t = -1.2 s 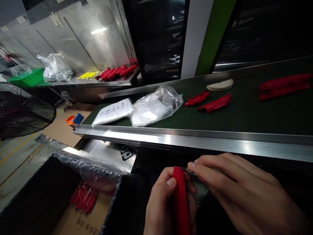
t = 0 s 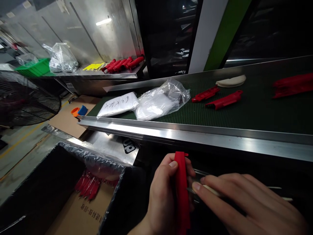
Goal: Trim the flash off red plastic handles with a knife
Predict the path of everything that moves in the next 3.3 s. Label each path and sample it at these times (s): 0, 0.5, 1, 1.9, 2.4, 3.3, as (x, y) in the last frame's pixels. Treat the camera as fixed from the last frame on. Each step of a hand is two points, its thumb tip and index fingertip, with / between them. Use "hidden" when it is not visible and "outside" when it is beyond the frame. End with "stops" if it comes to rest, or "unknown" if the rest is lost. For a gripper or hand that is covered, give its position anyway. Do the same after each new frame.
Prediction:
red plastic handle: (182, 192) (176, 185) (176, 183) (189, 195) (187, 189) (192, 197)
trimming knife with cream handle: (215, 192) (218, 184) (222, 176) (229, 162) (214, 176) (218, 174)
left hand: (174, 160)/(188, 167) (170, 153)/(183, 157) (191, 171)/(187, 168) (214, 209)/(197, 201) (204, 198)/(198, 191) (213, 230)/(203, 219)

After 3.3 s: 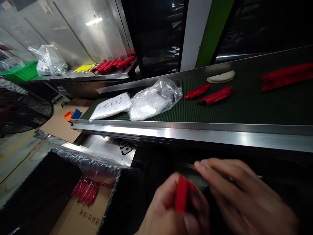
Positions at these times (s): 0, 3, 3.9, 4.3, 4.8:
red plastic handle: (181, 196) (155, 156) (201, 106) (195, 110) (195, 110)
red plastic handle: (215, 96) (215, 96) (247, 89) (179, 168) (178, 200)
trimming knife with cream handle: (208, 170) hidden (294, 96) (247, 174) (195, 171)
left hand: (200, 228)/(193, 217) (150, 127)/(160, 124) (216, 107)/(212, 92) (180, 145)/(180, 138) (173, 179)/(183, 181)

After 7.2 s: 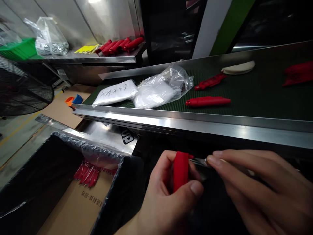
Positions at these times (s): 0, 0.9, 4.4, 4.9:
left hand: (204, 181)/(191, 171) (186, 176)/(199, 173) unknown

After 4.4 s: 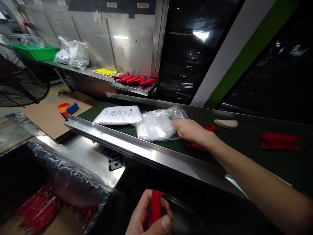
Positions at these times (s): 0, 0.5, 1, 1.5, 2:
red plastic handle: hidden hidden (158, 213) (175, 224) outside
small clear plastic bag: hidden (177, 124) (172, 204) (186, 226) (184, 224)
right hand: (172, 134)/(174, 130) (178, 132)/(182, 132) (186, 219)/(182, 233) (183, 232)/(178, 220) outside

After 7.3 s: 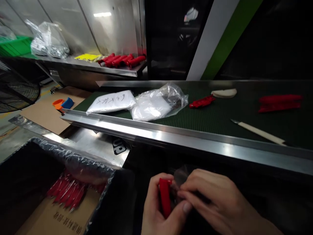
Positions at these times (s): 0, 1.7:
small clear plastic bag: (180, 178) (192, 188)
right hand: (186, 195)/(185, 204) (238, 229)/(230, 217)

